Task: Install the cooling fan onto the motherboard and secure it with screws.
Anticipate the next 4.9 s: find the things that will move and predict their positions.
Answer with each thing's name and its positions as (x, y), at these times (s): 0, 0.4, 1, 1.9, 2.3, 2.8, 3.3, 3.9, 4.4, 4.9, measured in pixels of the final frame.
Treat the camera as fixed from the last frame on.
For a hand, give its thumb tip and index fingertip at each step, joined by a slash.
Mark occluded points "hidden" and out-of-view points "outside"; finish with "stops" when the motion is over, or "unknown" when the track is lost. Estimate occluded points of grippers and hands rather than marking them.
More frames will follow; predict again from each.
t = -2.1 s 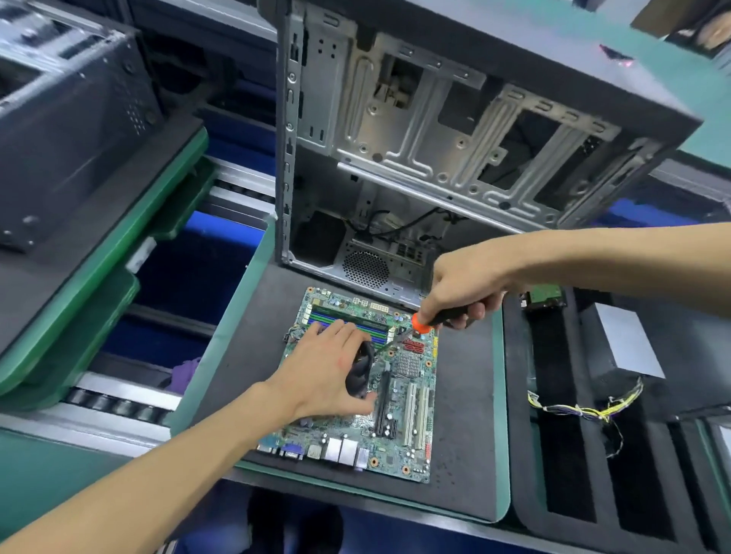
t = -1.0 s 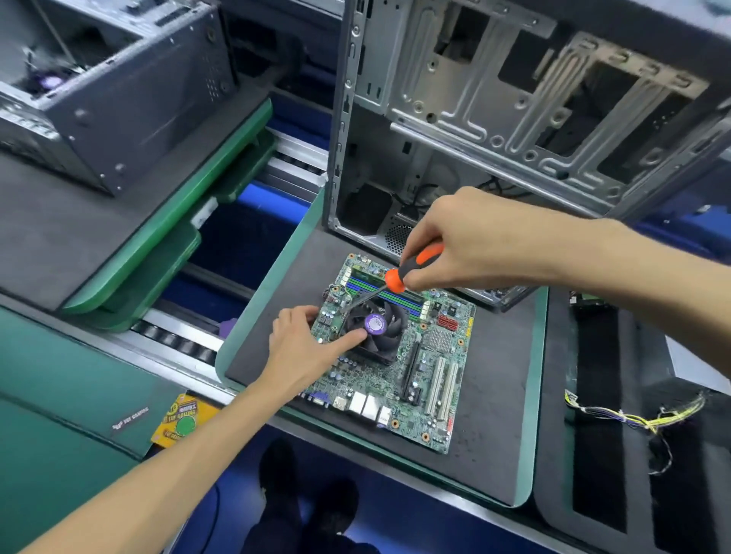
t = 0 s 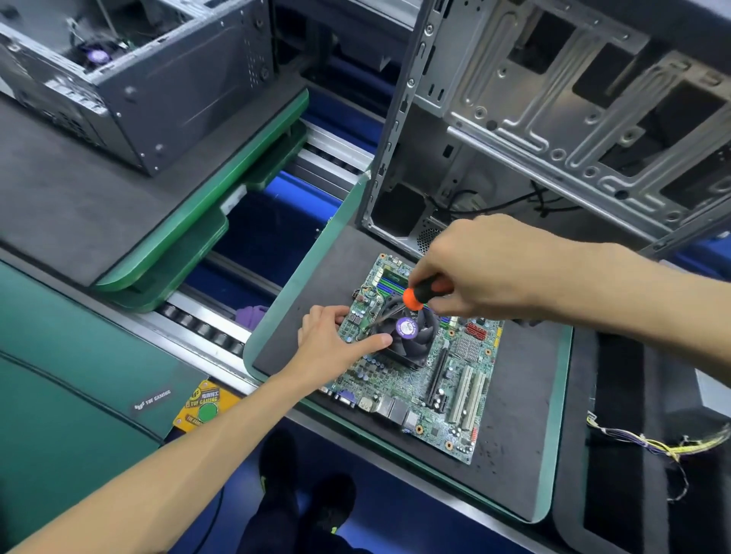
orange and black screwdriver: (413, 298) (405, 296) (392, 294) (385, 306) (390, 310) (389, 303) (397, 320) (476, 315) (513, 379) (507, 385)
left hand: (389, 337)/(352, 308) (388, 340)/(356, 313) (388, 339)/(352, 308) (390, 339)/(352, 308) (389, 339)/(351, 309) (391, 339)/(353, 307) (389, 342)/(352, 310) (406, 346)/(381, 278) (428, 373)/(435, 309) (426, 372)/(434, 314)
right hand: (424, 298)/(420, 292) (406, 306)/(403, 299) (396, 302)/(413, 300) (390, 319)/(397, 323) (387, 307)/(425, 307) (395, 316)/(401, 317) (399, 318)/(407, 339) (465, 314)/(496, 335) (504, 373)/(510, 375) (499, 377)/(505, 376)

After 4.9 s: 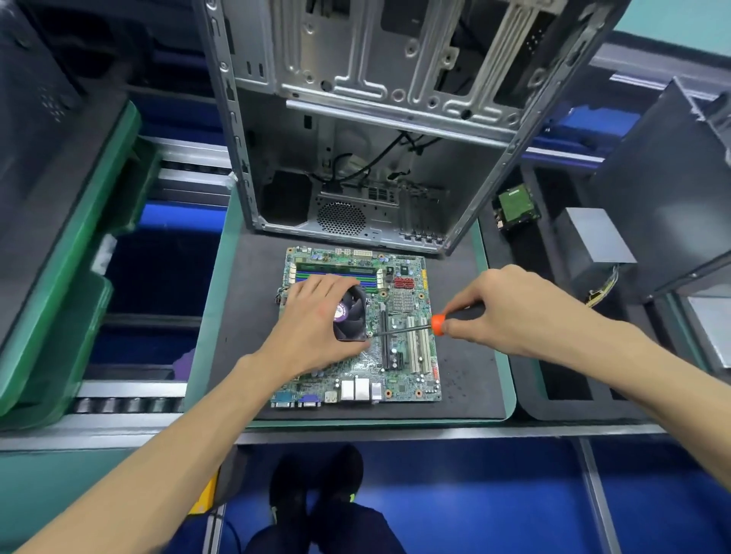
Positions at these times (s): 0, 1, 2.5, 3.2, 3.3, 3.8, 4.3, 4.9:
orange and black screwdriver: (439, 324) (412, 309) (409, 314) (406, 310) (407, 313) (403, 312) (413, 323) (409, 324)
right hand: (428, 321)/(435, 317) (411, 299)/(437, 298) (417, 329)/(425, 325) (405, 309)/(412, 330) (406, 314)/(412, 335) (421, 307)/(445, 303) (405, 331)/(415, 344) (414, 317)/(449, 337)

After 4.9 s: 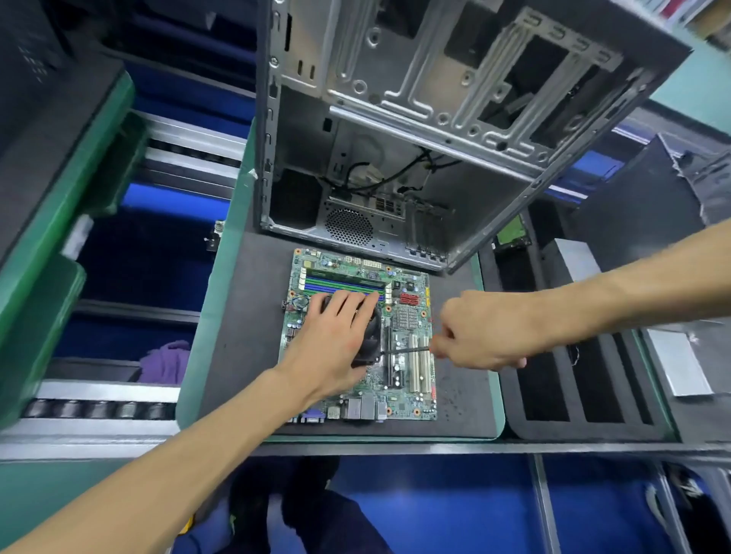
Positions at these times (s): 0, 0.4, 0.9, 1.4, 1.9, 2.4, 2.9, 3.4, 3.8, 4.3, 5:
orange and black screwdriver: (431, 347) (444, 352) (431, 333) (440, 346) (411, 263) (367, 271) (361, 273) (330, 278) (341, 284) (331, 267) (336, 269)
left hand: (366, 366)/(366, 295) (363, 368)/(365, 296) (363, 368)/(364, 297) (367, 368)/(367, 295) (345, 325)/(306, 287) (329, 324)/(300, 298) (331, 324)/(281, 320) (327, 319)/(278, 318) (330, 319)/(284, 319) stops
right hand: (435, 341)/(472, 365) (434, 351)/(438, 385) (441, 325)/(467, 326) (432, 346)/(435, 380) (405, 264)/(422, 271) (356, 273)/(378, 272) (351, 274)/(372, 270) (353, 256)/(357, 252) (342, 285)/(355, 302) (331, 261)/(360, 244) (341, 288)/(352, 275)

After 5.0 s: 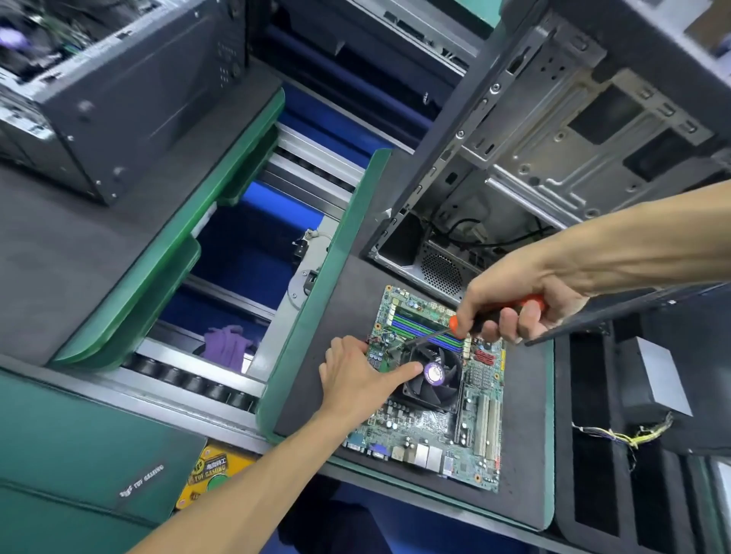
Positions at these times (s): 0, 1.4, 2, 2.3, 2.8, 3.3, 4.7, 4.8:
orange and black screwdriver: (459, 326) (448, 329) (468, 345) (465, 330) (452, 324) (460, 330) stops
right hand: (457, 344)/(476, 337) (467, 322)/(493, 321) (450, 342)/(460, 377) (462, 338)/(477, 340) (452, 316)/(486, 332) (449, 340)/(468, 345) (462, 351)/(475, 344) (462, 340)/(479, 342)

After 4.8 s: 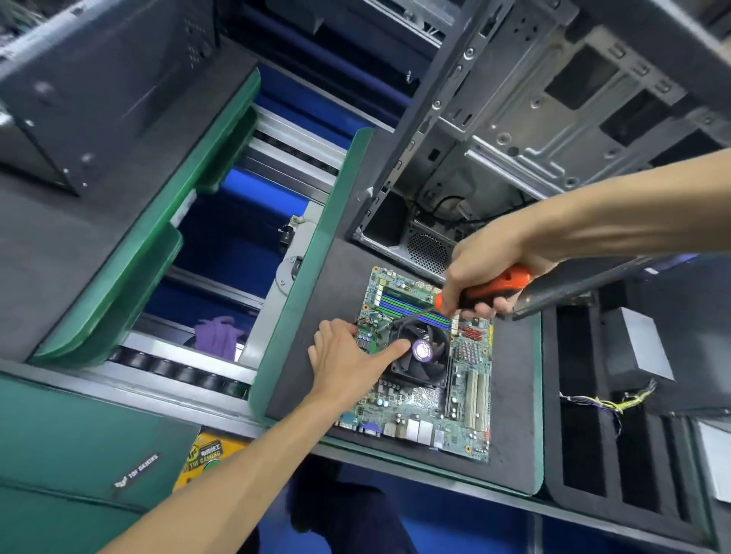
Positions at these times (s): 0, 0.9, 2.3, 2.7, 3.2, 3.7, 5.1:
orange and black screwdriver: (445, 302) (438, 311) (467, 315) (468, 317) (469, 317) (465, 316) (497, 366)
left hand: (407, 340)/(359, 330) (407, 339)/(360, 334) (353, 321)/(357, 319) (358, 315)/(368, 312) (361, 315)/(369, 314) (364, 318)/(365, 321) (370, 281)/(395, 279)
right hand: (448, 315)/(464, 316) (434, 331)/(441, 345) (470, 312)/(445, 322) (471, 313)/(445, 322) (472, 314)/(446, 323) (469, 313)/(445, 323) (494, 387)/(499, 371)

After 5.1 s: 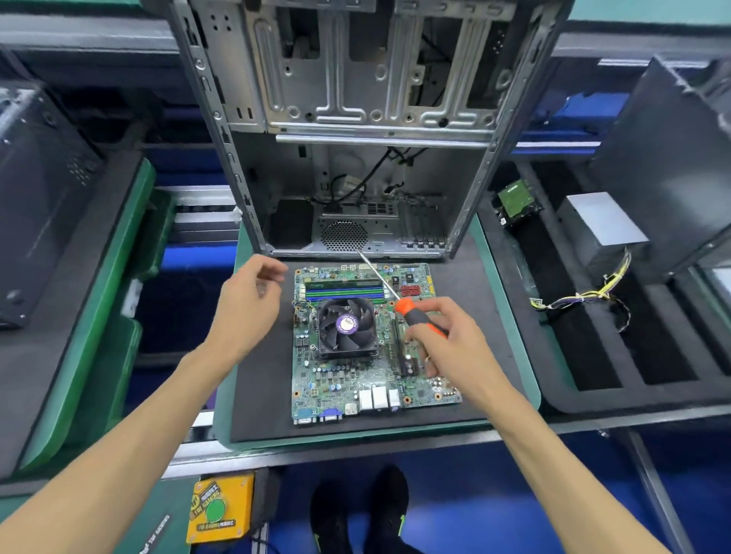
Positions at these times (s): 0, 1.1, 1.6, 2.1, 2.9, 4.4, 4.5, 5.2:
orange and black screwdriver: (405, 307) (431, 299) (430, 296) (428, 295) (409, 280) hidden hidden (401, 263)
left hand: (268, 285)/(286, 273) (381, 352)/(366, 293) (381, 353)/(367, 295) (381, 353)/(366, 294) (381, 352)/(365, 293) (382, 351)/(366, 291) (382, 351)/(365, 292) (412, 279)/(395, 268)
right hand: (412, 327)/(409, 310) (444, 302)/(442, 294) (439, 299)/(438, 290) (437, 298)/(436, 289) (415, 273)/(407, 263) unknown

